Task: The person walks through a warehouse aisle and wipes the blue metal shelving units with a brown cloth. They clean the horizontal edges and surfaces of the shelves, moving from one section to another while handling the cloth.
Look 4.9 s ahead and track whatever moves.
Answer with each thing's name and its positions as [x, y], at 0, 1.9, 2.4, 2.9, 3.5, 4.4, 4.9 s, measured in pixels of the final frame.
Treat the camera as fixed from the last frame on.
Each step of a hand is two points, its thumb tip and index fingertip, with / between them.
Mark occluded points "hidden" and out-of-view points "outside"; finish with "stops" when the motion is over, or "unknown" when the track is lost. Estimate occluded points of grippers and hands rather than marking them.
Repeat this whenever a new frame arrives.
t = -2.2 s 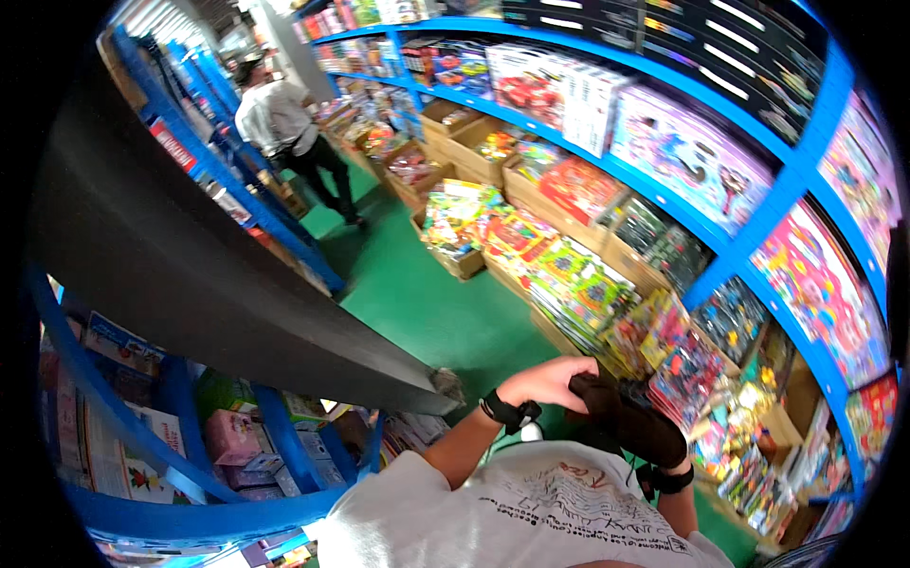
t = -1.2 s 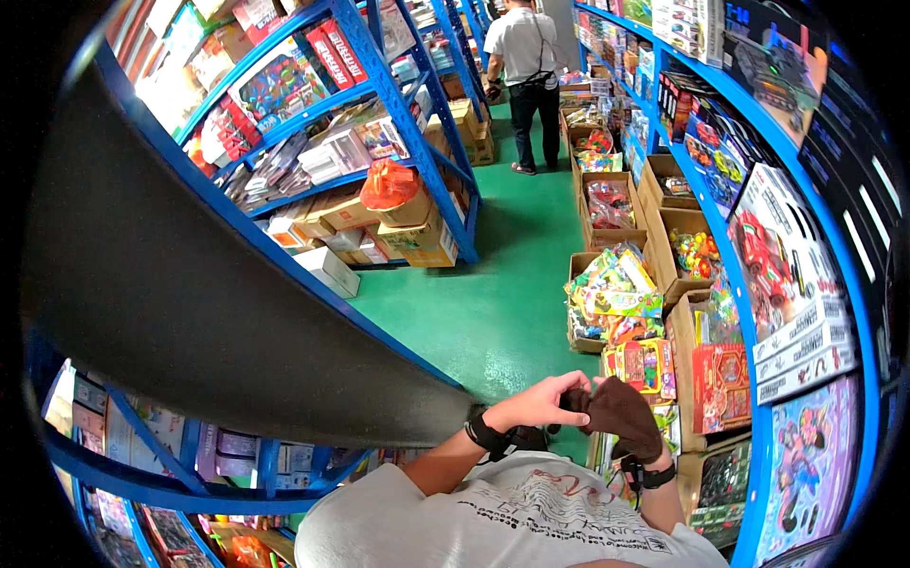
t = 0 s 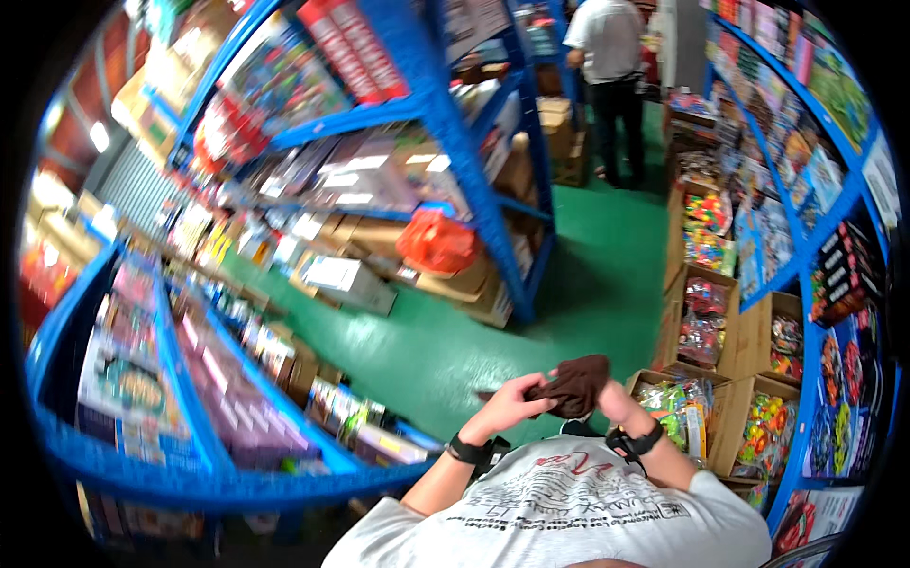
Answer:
brown cloth: [573, 385] [851, 169] [846, 162] [842, 156] hidden [804, 73] [787, 92]
left hand: [552, 402]/[547, 394] [686, 109]/[687, 110] [731, 127]/[732, 129] [737, 122]/[738, 125] [720, 97]/[722, 101] [699, 98]/[701, 103] [670, 86]/[671, 91]
right hand: [584, 370]/[563, 367] [843, 159]/[848, 159] unknown

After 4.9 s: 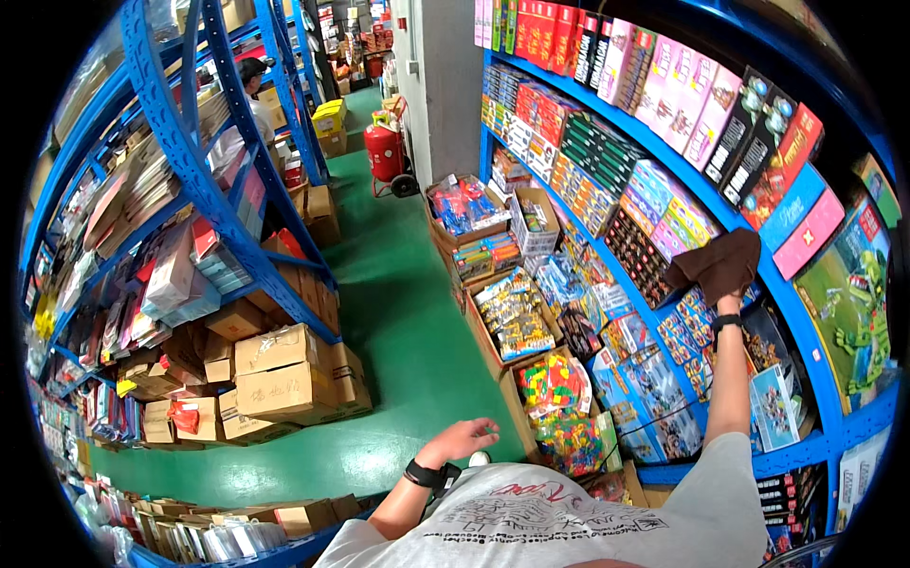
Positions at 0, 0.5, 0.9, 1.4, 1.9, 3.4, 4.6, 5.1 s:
brown cloth: [718, 264] [623, 285] [476, 278] [432, 227] [367, 176] [436, 115] [478, 14] hidden
left hand: [496, 436]/[496, 426] [459, 398]/[461, 393] [440, 310]/[439, 299] [418, 233]/[426, 228] [353, 176]/[355, 172] [418, 122]/[424, 121] [384, 113]/[386, 117] [379, 119]/[380, 122]
right hand: [726, 250]/[727, 243] [633, 262]/[618, 259] [468, 247]/[471, 261] [415, 218]/[411, 224] [361, 164]/[353, 171] [426, 113]/[423, 110] [479, 13]/[480, 6] unknown

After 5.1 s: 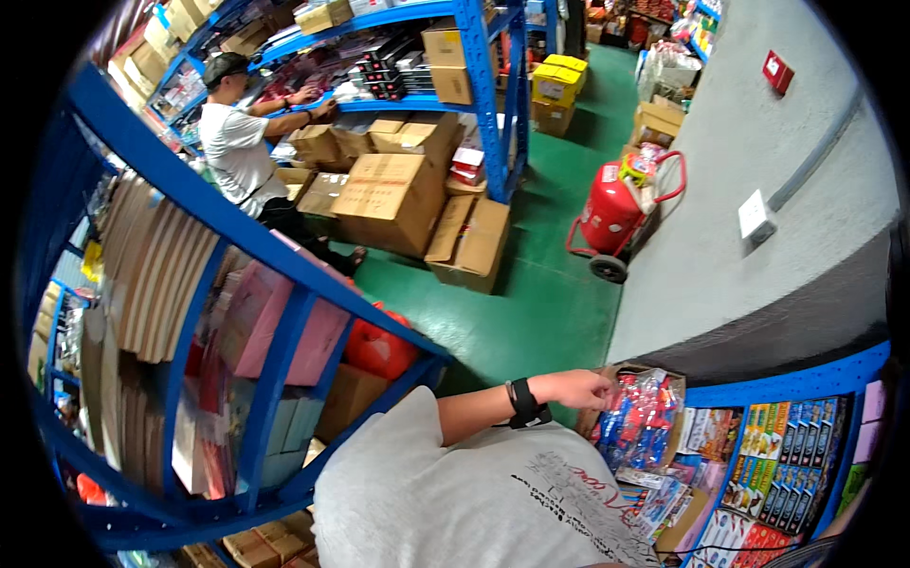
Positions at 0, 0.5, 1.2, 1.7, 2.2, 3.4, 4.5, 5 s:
brown cloth: hidden hidden [726, 448] [734, 480] [742, 532] outside [744, 504] [741, 555]
left hand: [605, 403]/[605, 398] [570, 441]/[568, 432] [707, 454]/[717, 450] [722, 475]/[725, 483] [763, 457]/[767, 459] [780, 534]/[796, 530] [630, 354]/[625, 345] [617, 375]/[617, 367]

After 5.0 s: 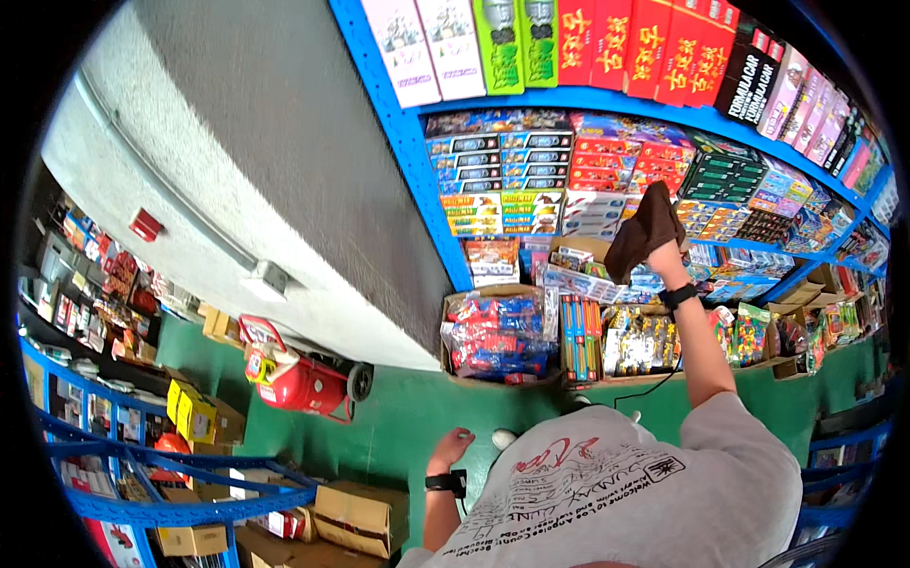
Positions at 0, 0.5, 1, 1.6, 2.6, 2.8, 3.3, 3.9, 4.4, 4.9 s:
brown cloth: [644, 230] [616, 148] [672, 166] [647, 233] [503, 191] [514, 212] [518, 365] [637, 308] [673, 277] [659, 294]
left hand: [473, 434]/[465, 430] [541, 430]/[528, 425] [586, 428]/[574, 428] [585, 446]/[573, 446] [482, 460]/[475, 457] [475, 458]/[467, 454] [486, 406]/[479, 393] [577, 287]/[597, 283] [655, 246]/[668, 257] [663, 279]/[670, 293]
right hand: [630, 221]/[640, 195] [601, 143]/[603, 130] [669, 157]/[667, 140] [635, 231]/[641, 209] [501, 197]/[488, 180] [513, 217]/[501, 198] [538, 364]/[528, 342] [683, 334]/[668, 317] [719, 304]/[719, 309] [700, 330]/[700, 328]

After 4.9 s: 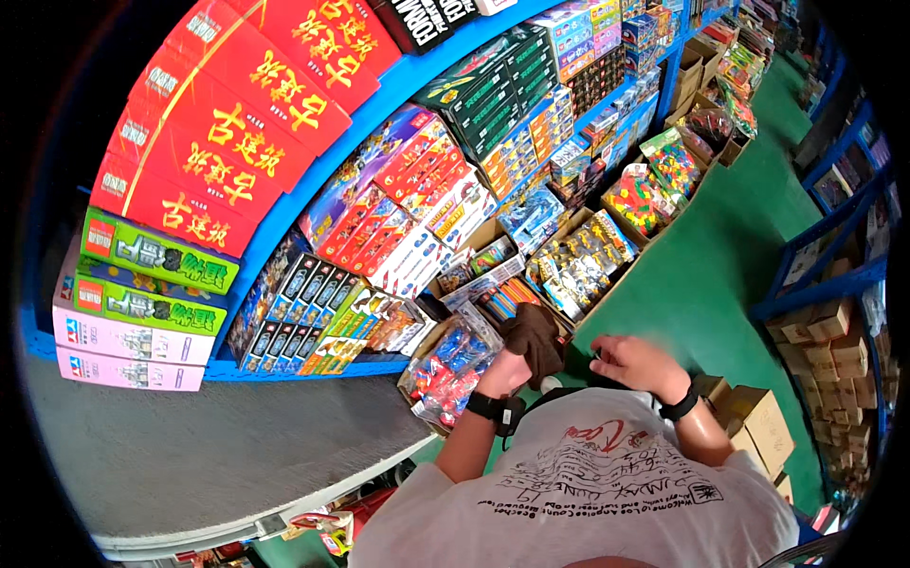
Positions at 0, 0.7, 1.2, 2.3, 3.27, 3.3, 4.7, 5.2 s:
brown cloth: [533, 338] [636, 324] [630, 270] [702, 128] hidden hidden [611, 116] [646, 102]
stack of dark green toy boxes: [491, 91] [491, 91] [491, 91] [518, 90] [524, 100] [523, 100] [523, 104] [540, 115]
left hand: [524, 323]/[547, 319] [614, 304]/[641, 293] [633, 274]/[627, 256] [540, 88]/[514, 62] [541, 121]/[523, 85] [540, 121]/[520, 84] [533, 148]/[500, 158] [538, 192]/[524, 186]
right hand: [597, 362]/[599, 348] [693, 347]/[684, 323] [754, 290]/[745, 273] [714, 103]/[691, 104] unknown

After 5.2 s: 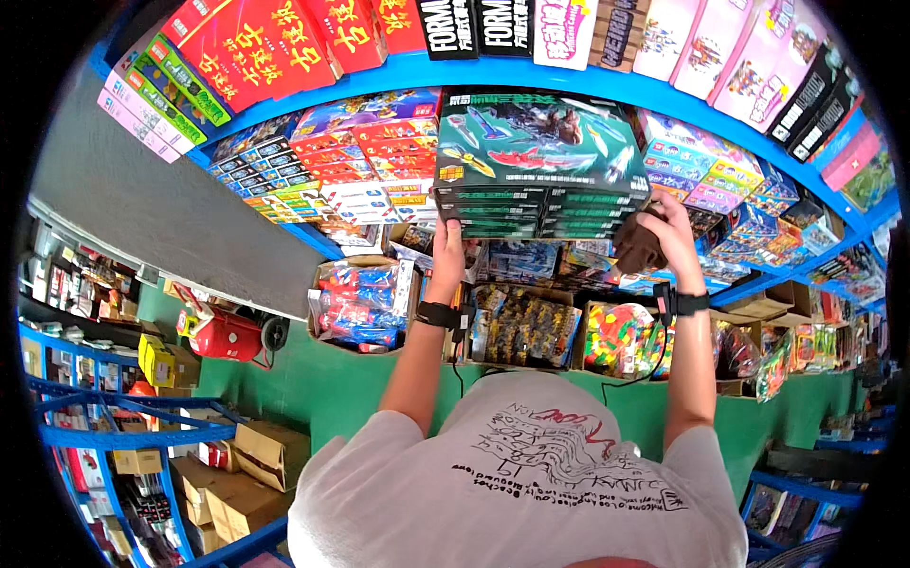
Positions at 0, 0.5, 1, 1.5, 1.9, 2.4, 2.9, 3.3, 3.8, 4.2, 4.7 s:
brown cloth: [640, 241] [584, 155] [466, 122] [619, 126] [647, 190] [669, 293] [717, 397] [712, 409] [689, 364] [634, 341] [633, 350]
stack of dark green toy boxes: [540, 160] [531, 159] [542, 154] [541, 148] [550, 143] [547, 142] [559, 143] [563, 130] stops
left hand: [456, 213]/[460, 199] [451, 211]/[464, 200] [456, 202]/[457, 195] [450, 186]/[459, 183] [447, 180]/[458, 178] [444, 184]/[463, 182] [544, 206]/[529, 201] [555, 169]/[538, 174] [602, 319]/[598, 307] [616, 339]/[620, 322] [622, 335]/[618, 339]
right hand: [645, 207]/[645, 189] [578, 160]/[583, 125] [456, 143]/[447, 115] [617, 126]/[611, 103] [646, 171]/[642, 155] [663, 304]/[670, 279] [735, 392]/[728, 376] [734, 404]/[724, 390] [699, 353]/[693, 340] [658, 321]/[648, 310] [653, 331]/[650, 330]

